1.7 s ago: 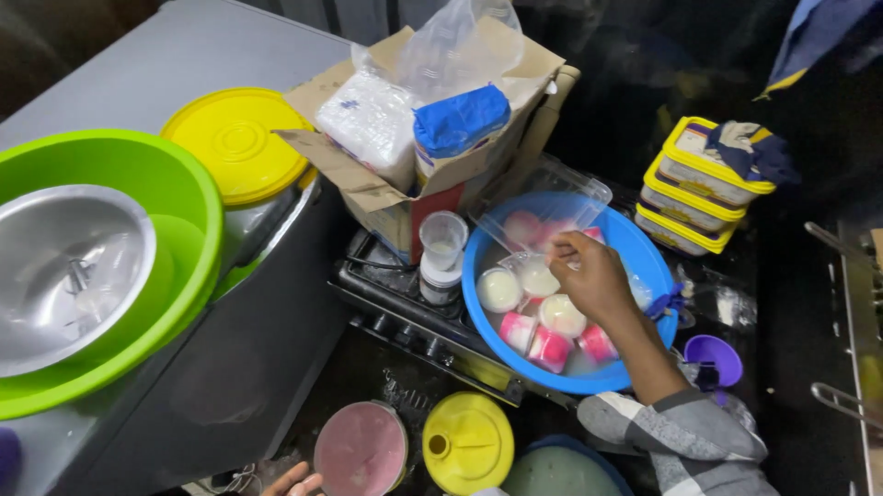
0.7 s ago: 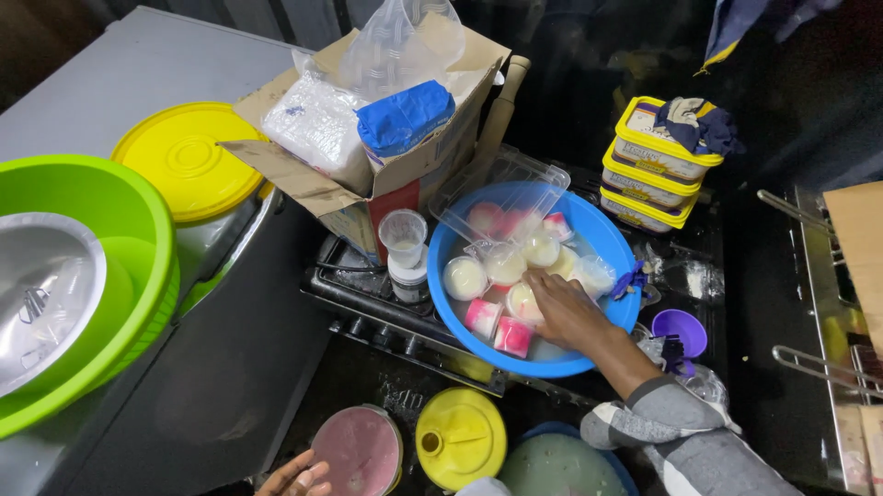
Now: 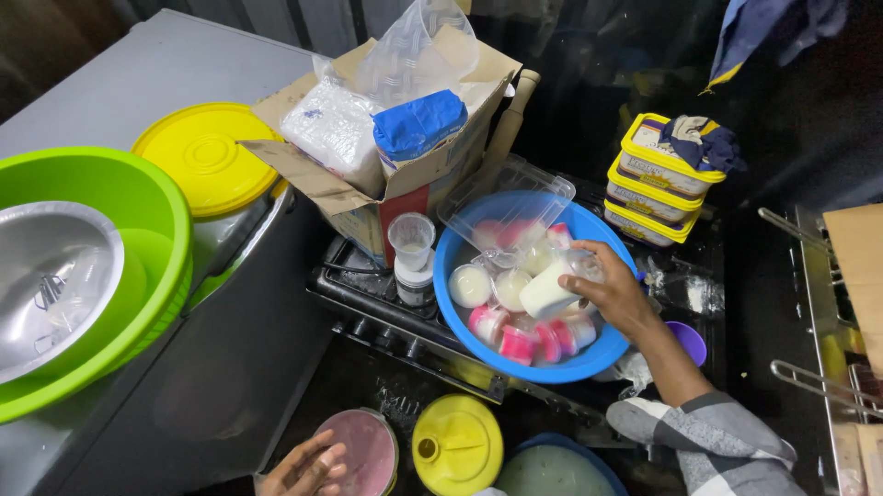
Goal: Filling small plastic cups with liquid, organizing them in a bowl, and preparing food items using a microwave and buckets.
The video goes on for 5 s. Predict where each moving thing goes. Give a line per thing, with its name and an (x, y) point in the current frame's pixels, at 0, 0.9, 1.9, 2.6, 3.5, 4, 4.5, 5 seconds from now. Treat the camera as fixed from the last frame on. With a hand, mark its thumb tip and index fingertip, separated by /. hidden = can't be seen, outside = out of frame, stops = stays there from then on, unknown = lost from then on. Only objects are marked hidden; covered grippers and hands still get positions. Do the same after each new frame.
plastic cup of white yogurt: (548, 291) (538, 295) (541, 289) (551, 295) (489, 299) (492, 304) (526, 305) (549, 331)
clear plastic dome lid: (584, 266) (558, 263) (571, 256) (569, 247) (701, 338) (722, 406) stops
left hand: (329, 452)/(332, 433) (550, 320)/(529, 275) (583, 324)/(570, 291) (569, 326)/(542, 273) (528, 322)/(489, 276) (528, 330)/(489, 281) (564, 327)/(521, 282) (532, 323)/(521, 294)
right hand: (564, 280)/(570, 253) (525, 270)/(544, 257) (553, 281)/(554, 227) (576, 242)/(561, 246) (709, 337)/(697, 327) (737, 421)/(735, 411) (642, 386)/(649, 362) (534, 344)/(539, 318)

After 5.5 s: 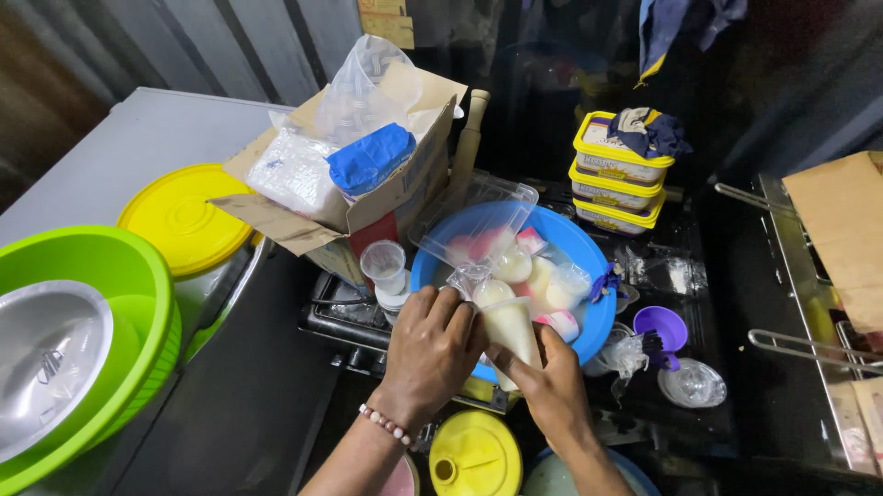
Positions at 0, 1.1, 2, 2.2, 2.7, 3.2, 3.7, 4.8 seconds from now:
plastic cup of white yogurt: (509, 335) (512, 305) (511, 312) (506, 316) (508, 306) (507, 309) (556, 320) (384, 369)
small piece of clear plastic film: hidden (500, 261) (503, 255) (498, 256) (495, 259) (480, 262) (469, 276) hidden
left hand: (479, 312)/(468, 325) (480, 302)/(472, 296) (492, 285)/(492, 285) (495, 290)/(489, 281) (483, 281)/(471, 273) (456, 230)/(460, 242) (468, 259)/(475, 260) (408, 381)/(380, 344)
right hand: (489, 347)/(504, 340) (491, 326)/(506, 296) (492, 334)/(521, 284) (492, 332)/(516, 282) (490, 328)/(519, 282) (495, 335)/(506, 296) (529, 345)/(545, 301) (396, 412)/(404, 355)

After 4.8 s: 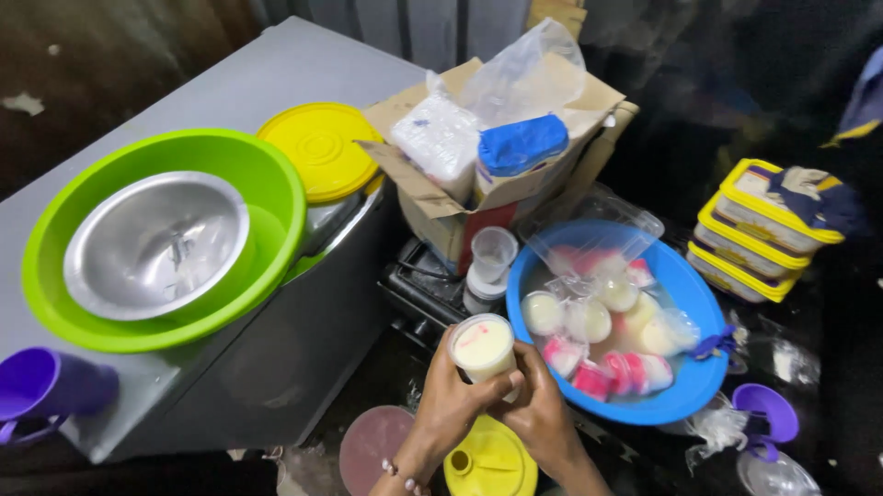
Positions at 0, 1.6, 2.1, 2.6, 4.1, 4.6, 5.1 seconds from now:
plastic cup of white yogurt: (484, 353) (388, 471) (392, 467) (388, 466) (386, 471) (392, 474) (397, 460)
left hand: (520, 375)/(491, 327) (395, 460)/(383, 476) (403, 454)/(389, 472) (392, 444)/(392, 459) (397, 475)/(376, 476) (399, 477)/(377, 480) (407, 477)/(391, 457)
right hand: (480, 398)/(499, 345) outside unknown

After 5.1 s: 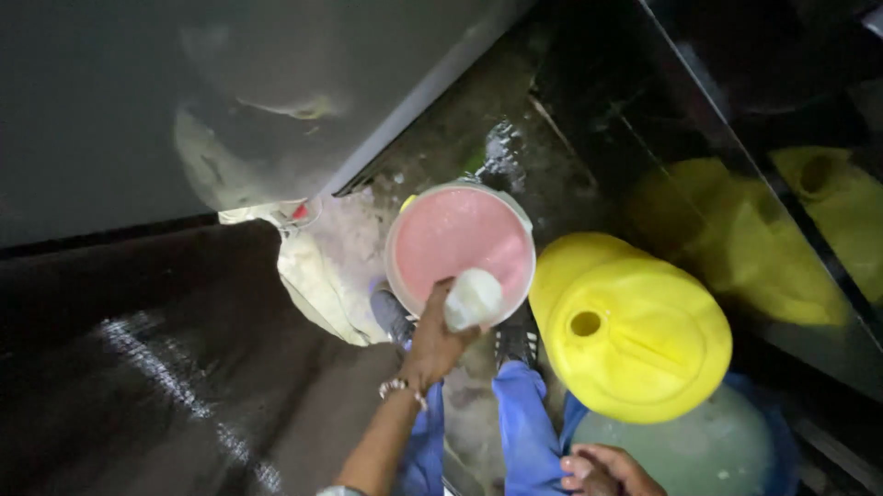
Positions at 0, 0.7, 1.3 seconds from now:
plastic cup of white yogurt: (472, 299) (497, 334) (481, 315)
left hand: (482, 335)/(462, 288) (527, 367)/(496, 304) (457, 386)/(437, 345)

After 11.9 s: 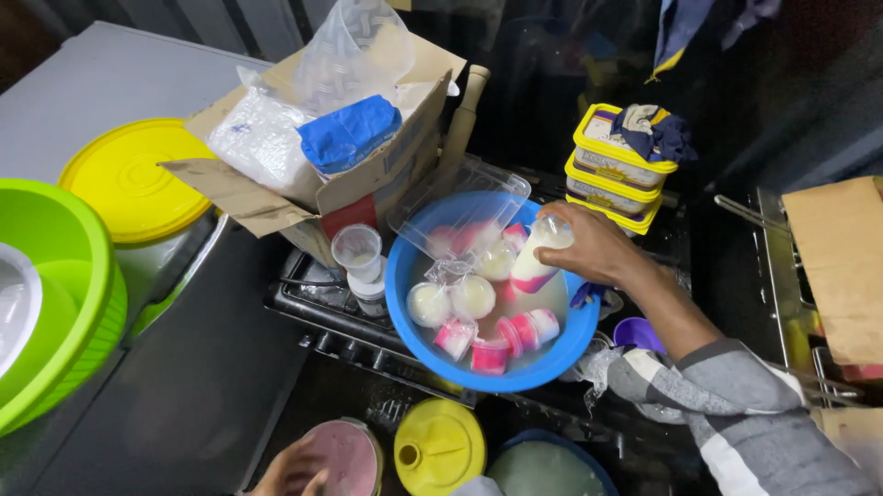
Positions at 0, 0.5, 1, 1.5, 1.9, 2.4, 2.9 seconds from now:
plastic cup of white and pink yogurt: (537, 259) (491, 268) (478, 272) (428, 301) (411, 322) (418, 324) (425, 325)
clear plastic dome lid: (553, 229) (502, 236) (496, 226) (516, 266) (525, 289) (522, 293) (526, 299)
left hand: (327, 471)/(312, 433) (506, 301)/(488, 245) (502, 301)/(470, 254) (460, 329)/(432, 276) (443, 351)/(415, 296) (451, 353)/(424, 297) (456, 354)/(432, 301)
right hand: (539, 254)/(538, 216) (482, 257)/(493, 214) (491, 211)/(476, 210) (525, 239)/(506, 255) (506, 290)/(510, 265) (513, 288)/(512, 272) (521, 286)/(515, 275)

